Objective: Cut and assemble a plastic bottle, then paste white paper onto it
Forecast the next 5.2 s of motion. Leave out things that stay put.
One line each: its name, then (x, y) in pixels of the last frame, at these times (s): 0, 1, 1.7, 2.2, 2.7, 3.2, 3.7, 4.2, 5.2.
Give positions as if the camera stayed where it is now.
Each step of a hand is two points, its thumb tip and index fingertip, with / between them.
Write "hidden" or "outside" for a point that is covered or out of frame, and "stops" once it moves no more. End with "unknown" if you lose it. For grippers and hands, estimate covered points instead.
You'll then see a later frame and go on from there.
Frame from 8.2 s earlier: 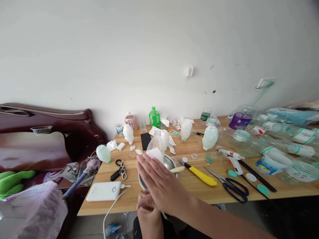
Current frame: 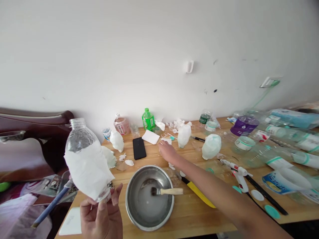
clear plastic bottle covered in white paper: (88, 161) (103, 162) (128, 164) (131, 169) (131, 171) (140, 179) (141, 184) (144, 150) (144, 174)
white tissue sheet: (167, 141) (157, 145) (161, 123) (135, 141) (137, 150) (141, 177) (145, 182) (145, 150) (144, 166)
left hand: (106, 199)/(97, 204) (99, 198)/(93, 202) (119, 193)/(115, 194) (124, 194)/(120, 199) (123, 195)/(119, 198) (127, 195)/(127, 203) (125, 193)/(126, 201) (102, 190)/(116, 178) (126, 164)/(141, 153)
right hand: (159, 151)/(159, 146) (156, 139)/(159, 139) (162, 116)/(163, 119) (143, 145)/(136, 142) (127, 187)/(126, 161) (146, 185)/(138, 162) (156, 188)/(137, 168) (142, 172)/(142, 147) (157, 186)/(155, 150)

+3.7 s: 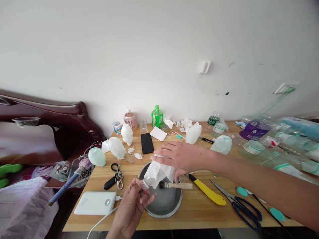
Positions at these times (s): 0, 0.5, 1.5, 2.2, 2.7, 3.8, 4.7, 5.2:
clear plastic bottle covered in white paper: (157, 173) (161, 141) (163, 163) (161, 164) (166, 163) (158, 168) (140, 185) (126, 184)
white tissue sheet: (160, 171) (162, 142) (162, 156) (160, 158) (165, 160) (159, 169) (140, 184) (125, 182)
left hand: (143, 178)/(141, 187) (123, 174)/(133, 166) (145, 153)/(157, 145) (150, 153)/(154, 146) (146, 154)/(152, 145) (152, 160)/(140, 152) (129, 178)/(141, 168) (112, 179)/(127, 170)
right hand: (170, 178)/(153, 158) (160, 161)/(159, 139) (179, 172)/(174, 142) (173, 148)/(167, 137) (179, 146)/(170, 135) (165, 155)/(157, 149) (144, 182)/(143, 155) (161, 141)/(161, 137)

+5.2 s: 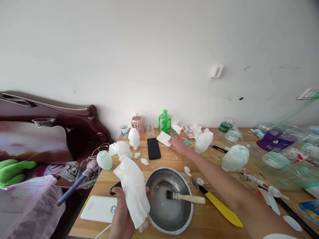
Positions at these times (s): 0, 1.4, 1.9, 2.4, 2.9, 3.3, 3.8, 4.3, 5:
clear plastic bottle covered in white paper: (133, 191) (146, 182) (137, 179) (140, 182) (123, 185) (129, 182) (154, 182) (148, 179) (154, 180)
white tissue sheet: (164, 139) (174, 150) (205, 187) (187, 185) (232, 157) (282, 126) (249, 235) (181, 181) (179, 182)
white tissue sheet: hidden hidden hidden hidden hidden hidden hidden outside (194, 235)
left hand: (120, 184)/(134, 175) (142, 180)/(144, 168) (135, 178)/(138, 167) (140, 180)/(142, 168) (122, 182)/(125, 170) (130, 178)/(134, 168) (156, 185)/(154, 167) (159, 187)/(162, 179) (162, 190)/(165, 179)
right hand: (169, 146)/(169, 142) (184, 144)/(177, 147) (213, 162)/(198, 165) (192, 160)/(191, 164) unknown

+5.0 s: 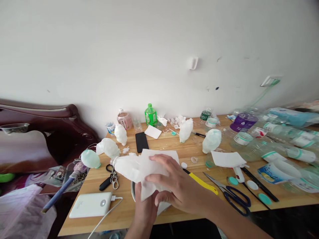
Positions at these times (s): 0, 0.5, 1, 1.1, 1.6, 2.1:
clear plastic bottle covered in white paper: (136, 169) (134, 172) (130, 167) (119, 167) (122, 174) (127, 166)
white tissue sheet: (156, 166) (139, 172) (148, 167) (138, 167) (138, 180) (136, 172)
white tissue sheet: (163, 206) (160, 215) (151, 198) (160, 202) (170, 143) (175, 141)
left hand: (143, 176)/(147, 168) (157, 177)/(145, 163) (122, 164)/(134, 155) (111, 165)/(124, 155) (104, 178)/(125, 158) (118, 176)/(135, 159)
right hand: (153, 201)/(144, 179) (153, 187)/(147, 160) (158, 187)/(167, 163) (168, 183)/(168, 165) (173, 138)/(167, 134) (135, 192)/(132, 158)

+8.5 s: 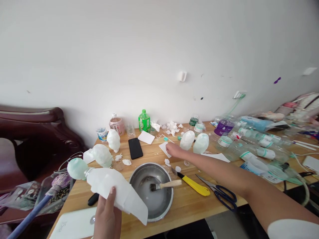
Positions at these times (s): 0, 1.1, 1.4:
clear plastic bottle covered in white paper: (116, 191) (132, 176) (144, 177)
white tissue sheet: (127, 198) (130, 178) (143, 178)
white tissue sheet: (166, 148) (169, 133) (174, 138)
left hand: (112, 184)/(112, 177) (132, 189)/(120, 176) (136, 189)/(132, 174)
right hand: (164, 153)/(164, 149) (175, 119)/(177, 122) (174, 120)/(175, 120)

